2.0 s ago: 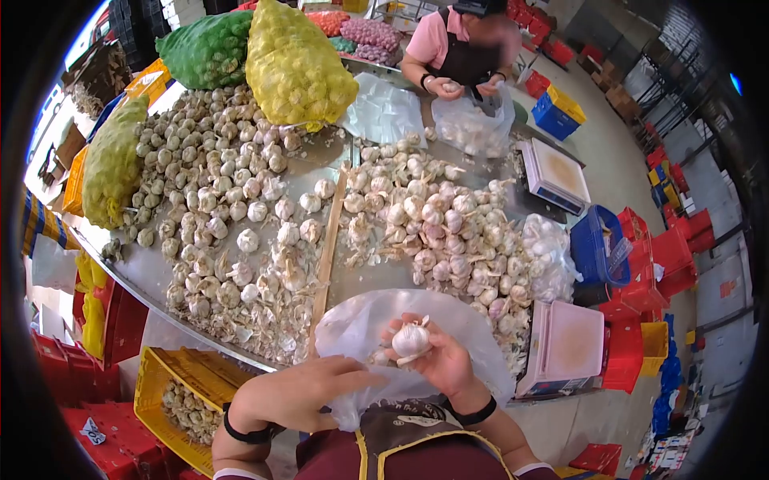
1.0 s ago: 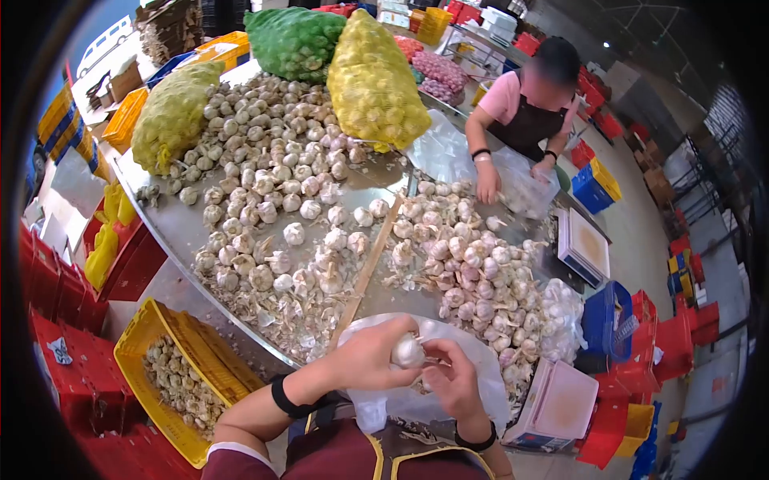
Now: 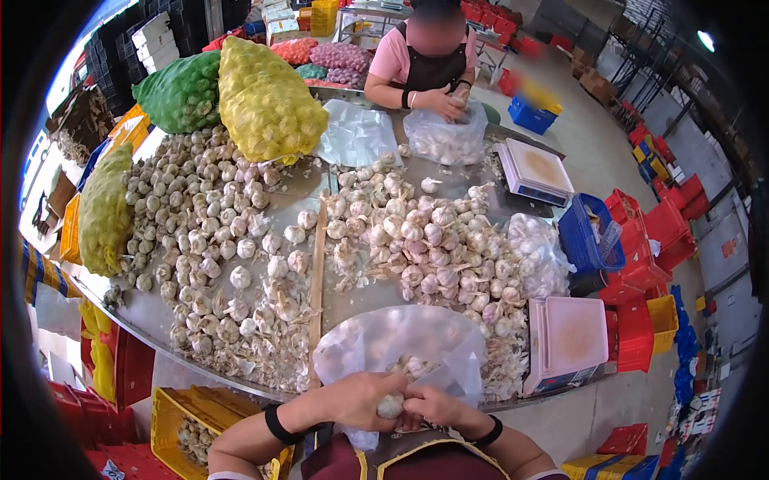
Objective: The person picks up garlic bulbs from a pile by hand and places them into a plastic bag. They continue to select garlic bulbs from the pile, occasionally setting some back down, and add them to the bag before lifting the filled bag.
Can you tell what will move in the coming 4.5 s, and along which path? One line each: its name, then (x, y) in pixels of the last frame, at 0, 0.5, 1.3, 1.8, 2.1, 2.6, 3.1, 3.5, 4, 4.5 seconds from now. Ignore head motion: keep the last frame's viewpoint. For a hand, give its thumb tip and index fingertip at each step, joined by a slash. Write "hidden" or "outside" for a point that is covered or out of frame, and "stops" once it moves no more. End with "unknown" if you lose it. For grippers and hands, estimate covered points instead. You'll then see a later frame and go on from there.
translucent plastic bag: (402, 354) (402, 354) (402, 354) (402, 354) (402, 354) (402, 354) (420, 344) (432, 348) (417, 345) (417, 345)
white garlic bulb: (389, 406) (387, 407) (395, 396) (392, 409) (404, 398) (405, 380) (451, 379) hidden hidden hidden
left hand: (394, 421)/(404, 393) (393, 421)/(399, 392) (406, 412)/(413, 383) (401, 422)/(404, 399) (418, 407)/(417, 383) (412, 390)/(422, 374) (459, 391)/(463, 374) (441, 350)/(439, 323) (432, 372)/(440, 346) (247, 377)/(241, 382)
right hand: (402, 404)/(391, 410) (395, 406)/(388, 412) (406, 393)/(393, 395) (400, 405)/(391, 414) (392, 402)/(388, 398) (428, 369)/(427, 362) (495, 352)/(495, 345) (516, 344)/(515, 336) (437, 361)/(428, 342) (313, 416)/(285, 386)

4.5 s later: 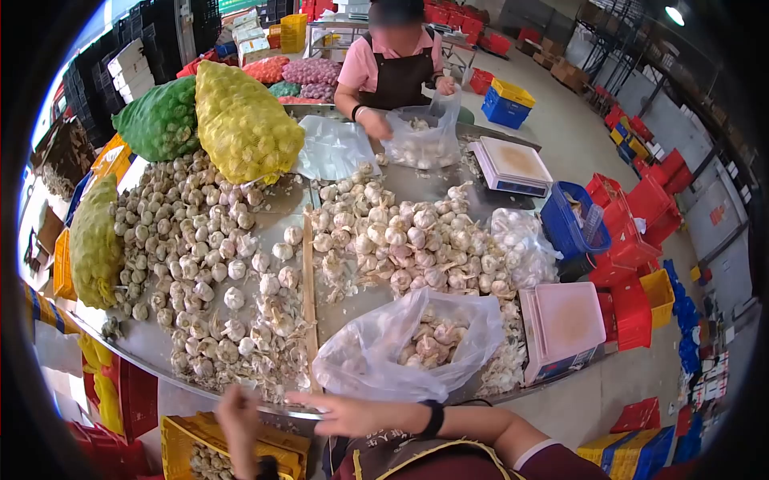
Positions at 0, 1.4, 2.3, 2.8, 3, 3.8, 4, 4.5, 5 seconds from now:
translucent plastic bag: (411, 346) (455, 317) (461, 314) (463, 320) (468, 311) (465, 309) (466, 312) (469, 315) (479, 318)
garlic bulb: hidden (380, 259) (455, 324) hidden hidden hidden hidden hidden hidden
garlic bulb: hidden (377, 235) (472, 300) hidden hidden hidden hidden hidden hidden
garlic bulb: hidden hidden (427, 246) (427, 246) (415, 283) (426, 282) (429, 281) (438, 281) hidden
garlic bulb: hidden hidden hidden (420, 263) (420, 263) (413, 259) (424, 255) (438, 271) (471, 302)
left hand: (251, 393)/(245, 398) (379, 239)/(385, 241) (472, 295)/(477, 289) (479, 325)/(473, 328) (415, 295)/(404, 290) (423, 258)/(413, 256) (431, 262)/(418, 247) (429, 275)/(435, 259) (485, 316)/(477, 295)
right hand: (318, 423)/(288, 397) (547, 344)/(538, 351) (549, 309)/(533, 323) (571, 350)/(552, 363) (574, 341)/(556, 357) (565, 331)/(542, 343) (561, 335)/(539, 346) (562, 325)/(539, 339) (567, 322)/(546, 332)

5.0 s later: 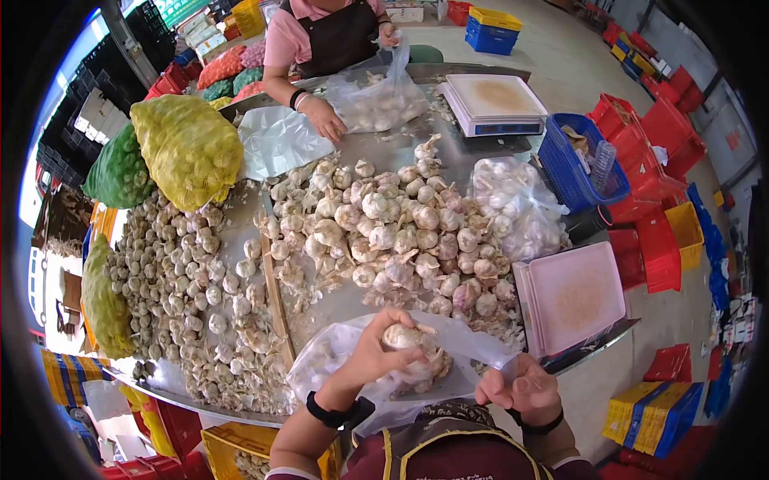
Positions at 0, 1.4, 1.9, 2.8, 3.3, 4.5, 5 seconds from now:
translucent plastic bag: (402, 366) (391, 368) (401, 385) (296, 413) (273, 418) (371, 435) (398, 376)
garlic bulb: hidden (380, 326) (408, 357) hidden hidden hidden hidden
left hand: (421, 354)/(412, 325) (364, 327)/(396, 311) (414, 362)/(409, 344) (253, 447)/(250, 438) (207, 420)/(201, 408) outside/(246, 418) (382, 417)/(389, 405)
right hand: (522, 384)/(493, 390) (512, 370)/(484, 378) (525, 383)/(503, 388) (369, 426)/(356, 420) (421, 440)/(404, 428) (599, 396)/(578, 386) (494, 386)/(472, 374)

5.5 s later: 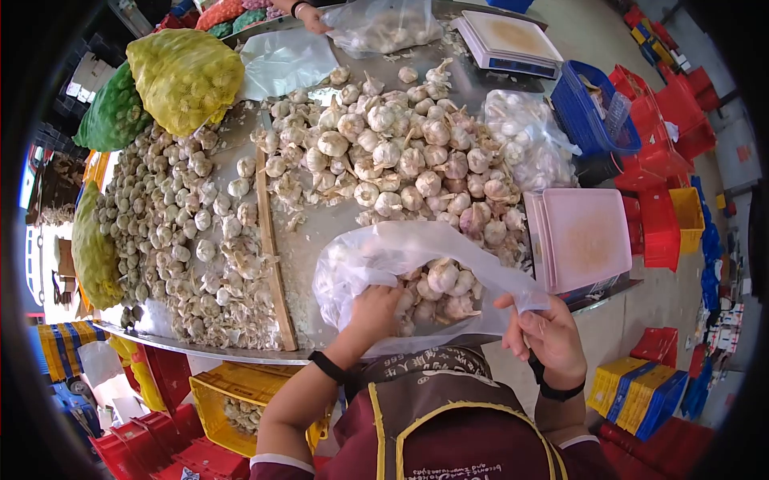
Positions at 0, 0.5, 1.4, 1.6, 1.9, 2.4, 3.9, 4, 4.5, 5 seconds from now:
translucent plastic bag: (415, 286) (414, 290) (407, 294) (399, 297) (395, 300) (414, 299) (427, 292) (435, 297) (685, 381) hidden
garlic bulb: hidden hidden (420, 292) (408, 304) (393, 311) hidden hidden hidden hidden hidden
left hand: (396, 313)/(401, 286) (381, 323)/(392, 295) (436, 304)/(427, 280) (422, 321)/(424, 291) (394, 314)/(413, 288) (397, 325)/(399, 312) (404, 284)/(413, 276) (387, 275)/(396, 273) unknown
right hand: (525, 312)/(497, 305) (536, 308)/(507, 301) (521, 288)/(500, 281) (515, 287)/(496, 280) (515, 294)/(497, 286) (531, 303)/(509, 294) (551, 289)/(525, 281) (559, 290)/(531, 283) (723, 310)/(694, 284) unknown

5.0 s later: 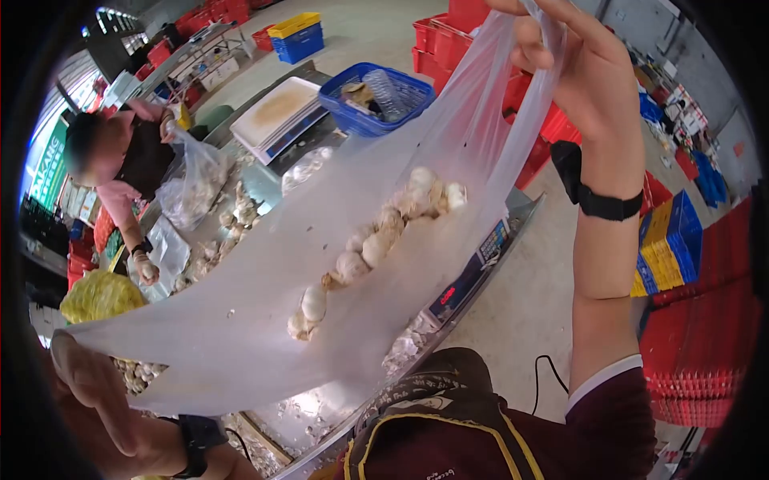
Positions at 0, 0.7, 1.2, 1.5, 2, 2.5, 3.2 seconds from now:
translucent plastic bag: (361, 264) (477, 109) (455, 155) (468, 172) (496, 192) (478, 198) (430, 211)
right hand: outside/(499, 1) (539, 34)/(521, 35) (512, 90)/(500, 92) (503, 104)/(495, 96) (505, 121)/(503, 98) (487, 129)/(495, 99) (508, 137)/(515, 110)

